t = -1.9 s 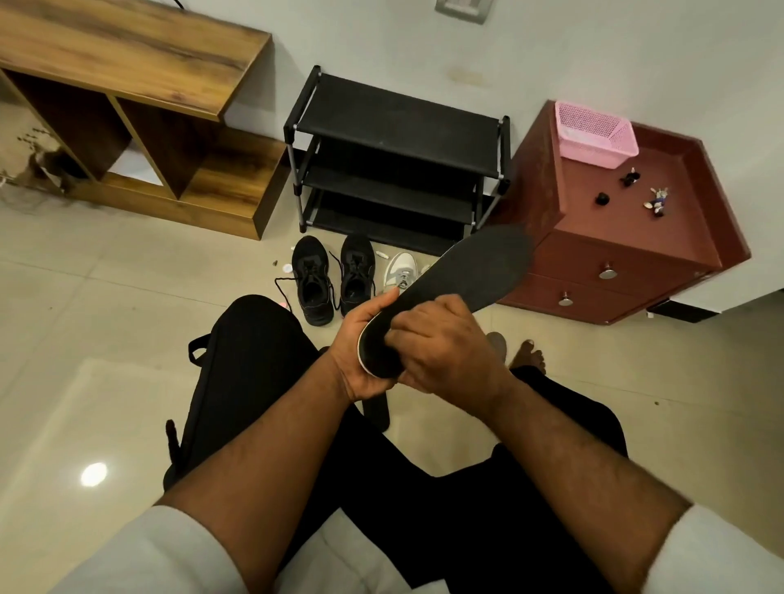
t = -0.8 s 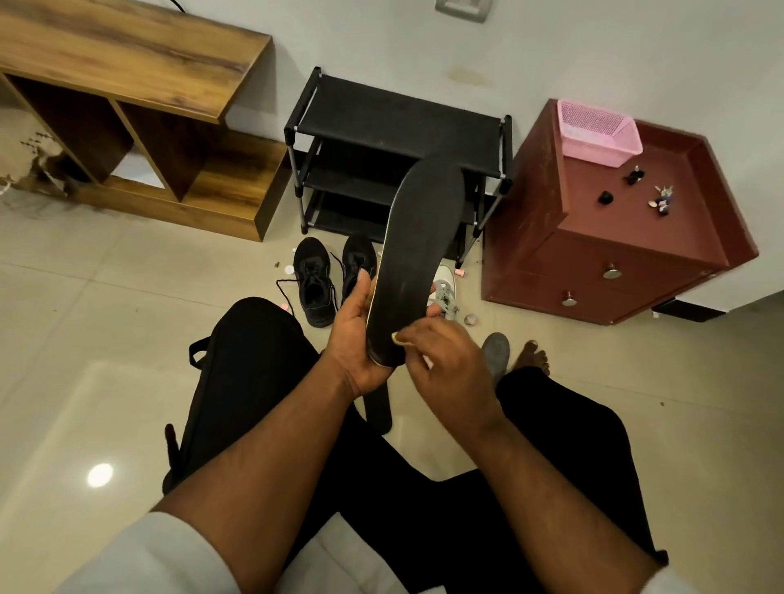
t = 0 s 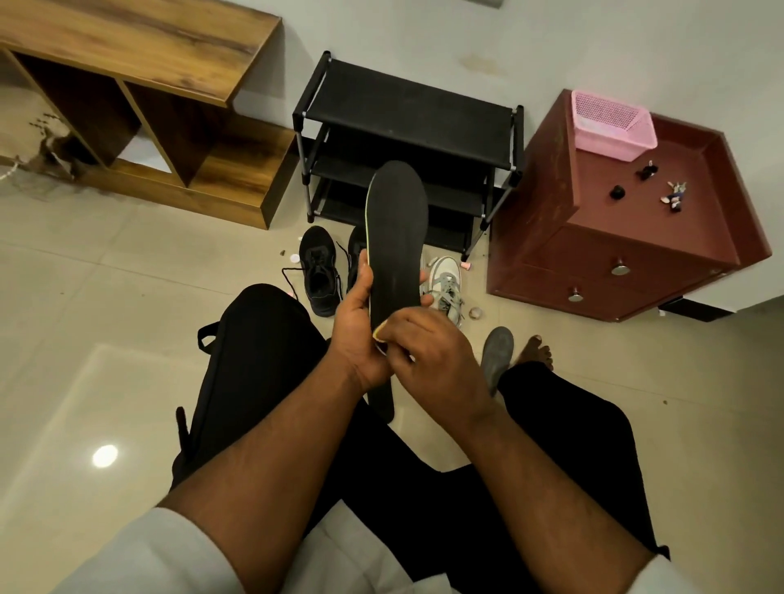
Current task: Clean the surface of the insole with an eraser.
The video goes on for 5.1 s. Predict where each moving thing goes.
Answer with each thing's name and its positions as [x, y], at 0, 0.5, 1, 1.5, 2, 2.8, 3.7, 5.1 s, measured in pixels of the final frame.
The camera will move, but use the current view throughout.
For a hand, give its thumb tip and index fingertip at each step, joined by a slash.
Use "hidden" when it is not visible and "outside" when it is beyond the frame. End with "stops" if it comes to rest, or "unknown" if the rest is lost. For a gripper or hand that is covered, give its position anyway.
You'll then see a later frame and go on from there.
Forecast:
black insole: [396, 255] [387, 248] [397, 247] [436, 284] [441, 305] [472, 344] [451, 315] [449, 307]
small yellowish-white eraser: [381, 332] [390, 345] [413, 337] [424, 350] [424, 365] [397, 354] [438, 353] [455, 321]
left hand: [369, 262]/[420, 277] [362, 260]/[420, 270] [371, 261]/[431, 274] [410, 281]/[443, 303] [418, 298]/[444, 318] [427, 339]/[434, 353] [415, 308]/[432, 323] [419, 294]/[445, 317]
right hand: [389, 335]/[378, 333] [397, 350]/[391, 356] [418, 338]/[411, 345] [430, 342]/[422, 348] [434, 362]/[425, 367] [406, 369]/[397, 360] [447, 367]/[434, 360] [467, 323]/[454, 321]

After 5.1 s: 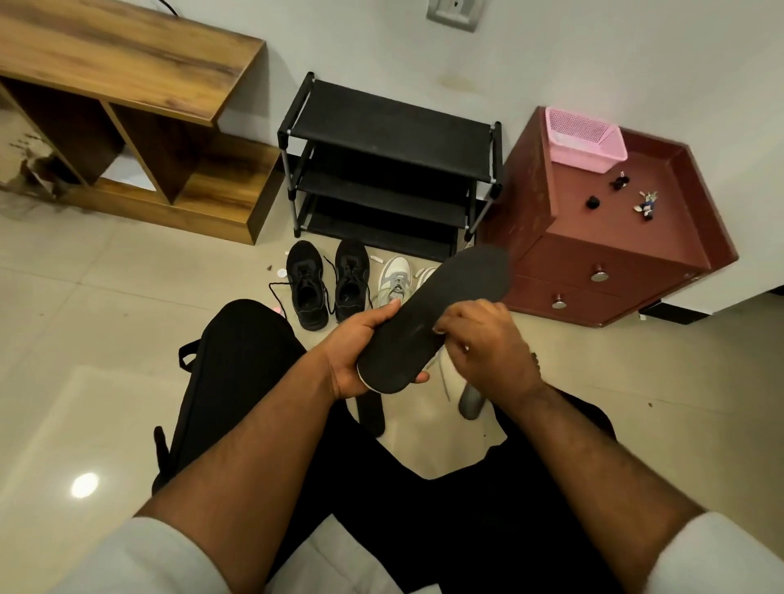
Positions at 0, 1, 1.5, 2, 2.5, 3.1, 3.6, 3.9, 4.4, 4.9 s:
black insole: [431, 316] [420, 317] [411, 303] [399, 305] [386, 301] [382, 322] [391, 338] [379, 315] [385, 318] [375, 314]
small yellowish-white eraser: [437, 329] [427, 304] [396, 314] [379, 341] [372, 374] [360, 379] [391, 272] [359, 351] [395, 310] [381, 397]
left hand: [401, 304]/[428, 326] [401, 312]/[423, 285] [386, 291]/[428, 310] [368, 286]/[420, 309] [353, 284]/[407, 303] [344, 275]/[405, 294] [368, 286]/[413, 304] [345, 277]/[401, 296] [353, 278]/[407, 295] [343, 270]/[404, 294]
right hand: [449, 331]/[436, 330] [435, 303]/[424, 302] [400, 316]/[391, 306] [382, 340]/[371, 332] [375, 376]/[365, 365] [363, 379]/[352, 370] [394, 265]/[385, 263] [366, 352]/[354, 345] [401, 318]/[394, 311] [383, 393]/[369, 385]

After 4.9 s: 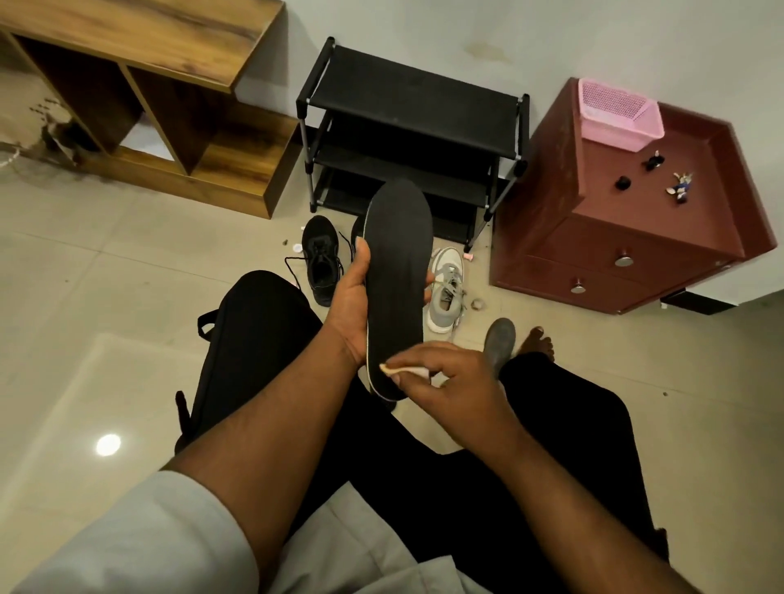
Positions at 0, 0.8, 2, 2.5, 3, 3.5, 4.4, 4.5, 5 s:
black insole: [397, 288] [394, 331] [411, 350] [407, 358] [405, 360] [428, 332] [414, 380] stops
dusty grey insole: [497, 347] [497, 347] [497, 347] [497, 347] [497, 347] [497, 347] [497, 347] [497, 347] [482, 343]
small yellowish-white eraser: [402, 370] [445, 346] [420, 288] [386, 325] [401, 248] [457, 327] [495, 331] [500, 325] [491, 323]
left hand: [366, 242]/[428, 268] [337, 233]/[389, 237] [367, 244]/[430, 259] [371, 244]/[429, 262] [374, 245]/[426, 261] [417, 249]/[423, 257] [414, 322]/[414, 319] [451, 326]/[453, 324] [468, 325]/[473, 331]
right hand: [404, 366]/[390, 357] [428, 348]/[429, 336] [425, 291]/[415, 285] [385, 323]/[372, 313] [401, 243]/[390, 236] [454, 330]/[446, 323] [492, 328]/[494, 325] [499, 321]/[501, 319] [488, 328]/[491, 321]

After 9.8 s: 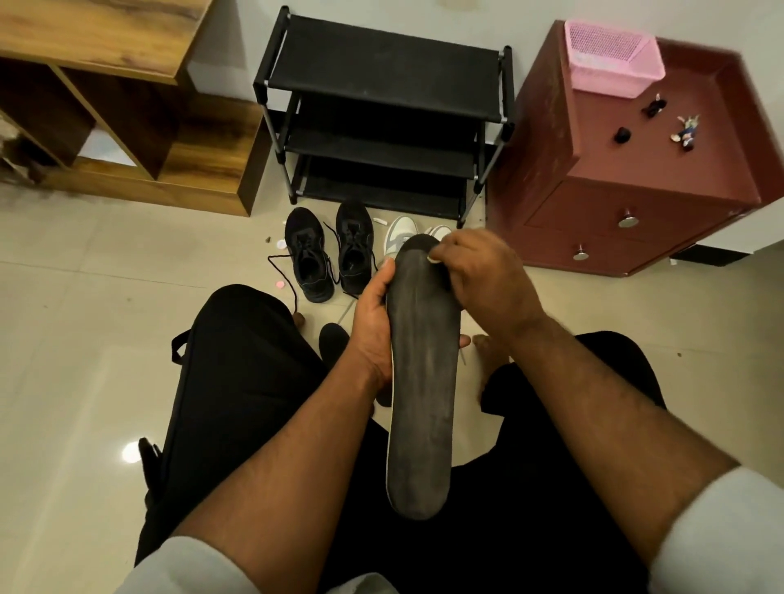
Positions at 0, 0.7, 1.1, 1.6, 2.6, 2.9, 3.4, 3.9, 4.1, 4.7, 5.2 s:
dusty grey insole: [423, 375] [412, 368] [418, 368] [423, 379] [415, 356] [423, 360] [416, 359] stops
small yellowish-white eraser: [434, 258] [415, 250] [423, 293] [432, 306] [405, 285] [408, 271] [394, 300] [422, 255] [415, 255] [409, 240] [413, 232]
left hand: [397, 260]/[443, 273] [379, 254]/[431, 266] [381, 260]/[426, 275] [385, 263]/[426, 275] [375, 252]/[423, 264] [380, 255]/[428, 264] [377, 255]/[430, 267] [380, 251]/[430, 257] [374, 252]/[426, 257] [381, 244]/[433, 254] [389, 248]/[436, 261]
right hand: [440, 257]/[432, 258] [420, 250]/[417, 251] [429, 301]/[422, 295] [436, 304]/[421, 294] [408, 284]/[395, 278] [413, 271]/[406, 269] [403, 299]/[388, 295] [429, 246]/[422, 235] [409, 264]/[407, 245] [408, 245]/[407, 245] [417, 230]/[413, 226]

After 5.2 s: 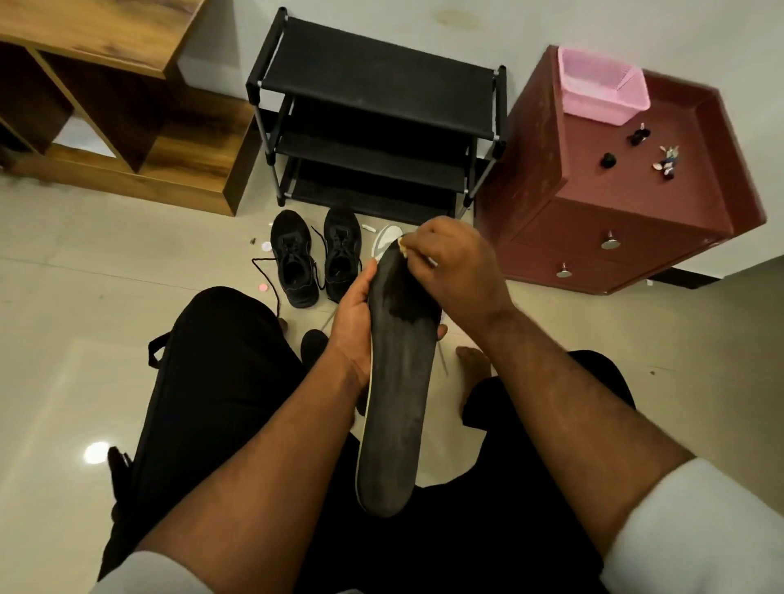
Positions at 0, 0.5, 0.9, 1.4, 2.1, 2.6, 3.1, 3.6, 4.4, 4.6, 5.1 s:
dusty grey insole: [398, 376] [396, 381] [397, 376] [395, 373] [395, 367] [407, 361] [407, 360] [402, 361] [402, 355] [398, 360] [400, 365]
small yellowish-white eraser: [404, 247] [392, 271] [382, 283] [379, 299] [425, 263] [396, 297] [393, 299] [406, 294] [420, 294] [387, 307] [388, 258]
left hand: [379, 262]/[426, 277] [376, 262]/[423, 274] [377, 262]/[419, 273] [377, 265]/[416, 281] [368, 261]/[419, 271] [364, 261]/[422, 277] [356, 261]/[416, 271] [364, 255]/[420, 267] [363, 251]/[420, 267] [359, 252]/[411, 267] [374, 255]/[418, 261]
right hand: [408, 246]/[404, 241] [393, 262]/[388, 265] [385, 281]/[379, 276] [387, 301]/[378, 295] [431, 267]/[426, 262] [400, 307]/[395, 293] [396, 305]/[390, 294] [409, 304]/[405, 291] [420, 297]/[414, 288] [380, 304]/[371, 296] [383, 255]/[376, 249]

